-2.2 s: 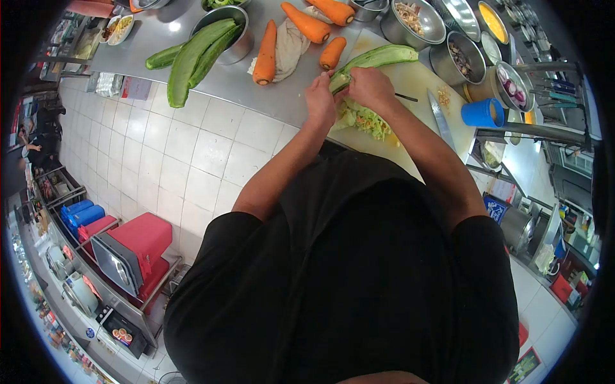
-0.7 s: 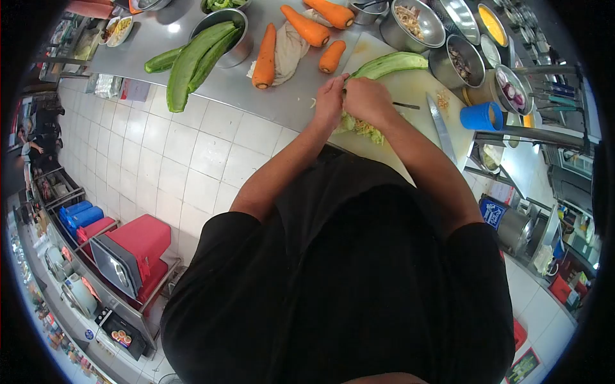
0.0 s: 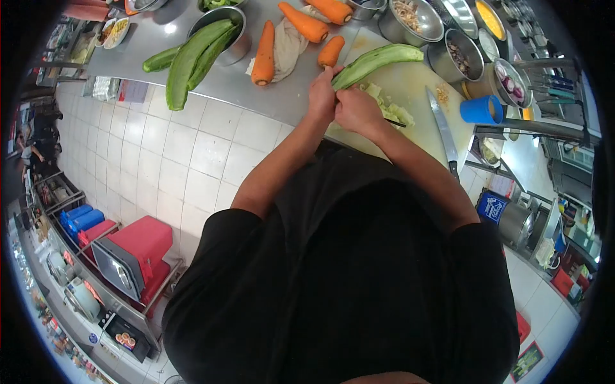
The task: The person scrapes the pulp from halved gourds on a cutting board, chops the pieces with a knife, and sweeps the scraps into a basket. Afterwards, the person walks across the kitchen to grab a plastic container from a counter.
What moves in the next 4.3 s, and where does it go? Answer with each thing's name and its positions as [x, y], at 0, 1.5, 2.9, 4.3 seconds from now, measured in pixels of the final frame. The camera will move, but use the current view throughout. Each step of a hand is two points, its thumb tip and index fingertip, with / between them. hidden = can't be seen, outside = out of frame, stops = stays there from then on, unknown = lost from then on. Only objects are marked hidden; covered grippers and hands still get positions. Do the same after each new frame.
long green gourd half: [375, 60] [392, 86] [376, 74] [382, 73]
metal spoon: [386, 120] [399, 125] [391, 95] hidden
left hand: [330, 66]/[345, 68] [369, 91]/[372, 88] [328, 73]/[342, 73] [333, 72]/[347, 74]
right hand: [341, 107]/[341, 104] [387, 101]/[385, 109] [367, 90]/[369, 86] [347, 107]/[347, 98]

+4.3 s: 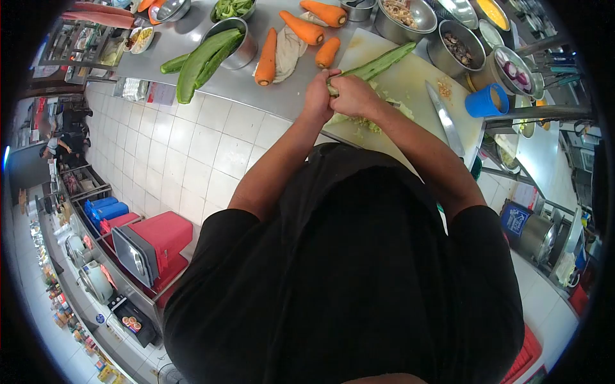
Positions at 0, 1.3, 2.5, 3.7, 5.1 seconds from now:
long green gourd half: [373, 67] [377, 68] [378, 72] [222, 60] [281, 54]
metal spoon: hidden [392, 100] [393, 99] [377, 106] [378, 94]
left hand: [325, 69]/[339, 71] [333, 65]/[350, 70] [336, 65]/[349, 70] [201, 86]/[203, 75] [352, 114]/[356, 106]
right hand: [336, 99]/[338, 92] [353, 92]/[352, 92] [384, 101]/[388, 102] [376, 106]/[384, 112] [382, 86]/[382, 84]

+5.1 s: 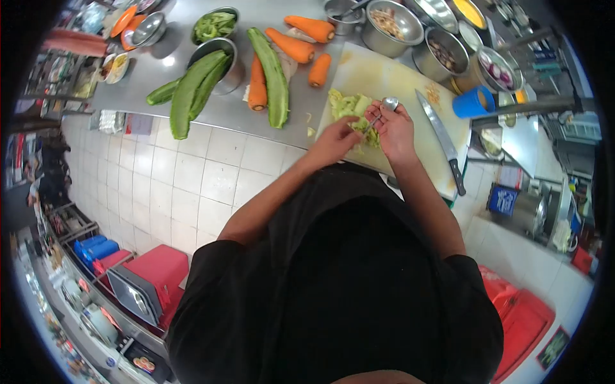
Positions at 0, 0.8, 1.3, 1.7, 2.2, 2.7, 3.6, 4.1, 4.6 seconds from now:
metal spoon: [381, 112] [371, 107] [388, 102] [397, 77] hidden hidden hidden hidden hidden
left hand: [357, 134]/[359, 126] [352, 127]/[356, 136] [369, 120]/[374, 126] [384, 103]/[389, 104] [317, 129]/[312, 118] [329, 141]/[322, 121] [257, 118]/[249, 107] [265, 127]/[257, 114] [346, 127]/[341, 102]
right hand: [384, 104]/[383, 102] [387, 109]/[382, 106] [386, 97]/[385, 95] [387, 87]/[380, 86] [480, 26]/[480, 26] [350, 86]/[348, 77] [306, 114]/[291, 109] [328, 108]/[325, 107] [448, 167]/[452, 151]

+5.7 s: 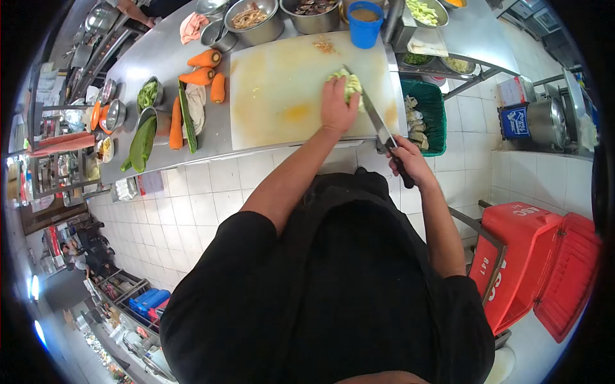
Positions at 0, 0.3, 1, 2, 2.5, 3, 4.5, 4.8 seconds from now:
black-handled chef's knife: [376, 121] [443, 133] [444, 150] [351, 131] [253, 128] [345, 123] [428, 133] [408, 130]
pile of pale green gourd pulp: [348, 87] [424, 97] hidden hidden hidden hidden hidden hidden
left hand: [357, 94]/[342, 77] [431, 93]/[422, 73] [262, 93]/[247, 82] [206, 107]/[199, 98] [205, 104]/[195, 95] [210, 107]/[199, 98] [228, 152]/[220, 141] [240, 167]/[232, 155]
right hand: [394, 150]/[386, 139] [445, 149]/[439, 141] [434, 173]/[436, 169] [364, 161]/[362, 161] [280, 155]/[280, 151] [359, 157]/[357, 157] [408, 142]/[414, 138] [390, 144]/[390, 144]

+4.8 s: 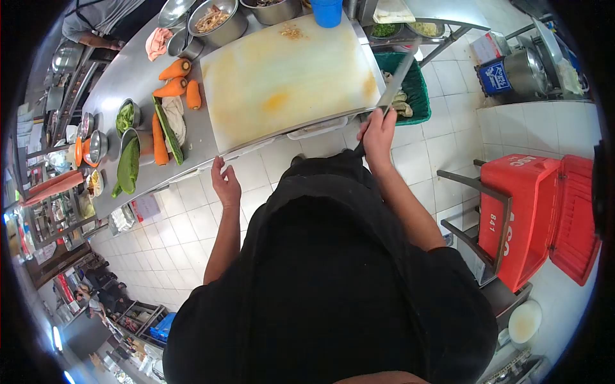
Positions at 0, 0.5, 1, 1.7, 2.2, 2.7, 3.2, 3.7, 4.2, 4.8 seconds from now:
black-handled chef's knife: [390, 93] [399, 105] [283, 75] [263, 102] hidden hidden hidden hidden hidden hidden
left hand: [229, 167]/[218, 157] [249, 210]/[235, 203] [274, 240]/[264, 237] [240, 266]/[239, 265] [224, 286]/[226, 287] [216, 287]/[221, 286] [176, 310]/[179, 310] [165, 310]/[169, 309] [169, 312]/[171, 312] [168, 329]/[171, 329]
right hand: [374, 112]/[374, 112] [400, 125]/[399, 113] [319, 87]/[315, 72] [235, 192]/[226, 182] [211, 185]/[213, 183] [149, 244]/[148, 242] [154, 241]/[154, 238] [130, 265]/[130, 263] [131, 286]/[131, 283] [134, 310]/[135, 308]

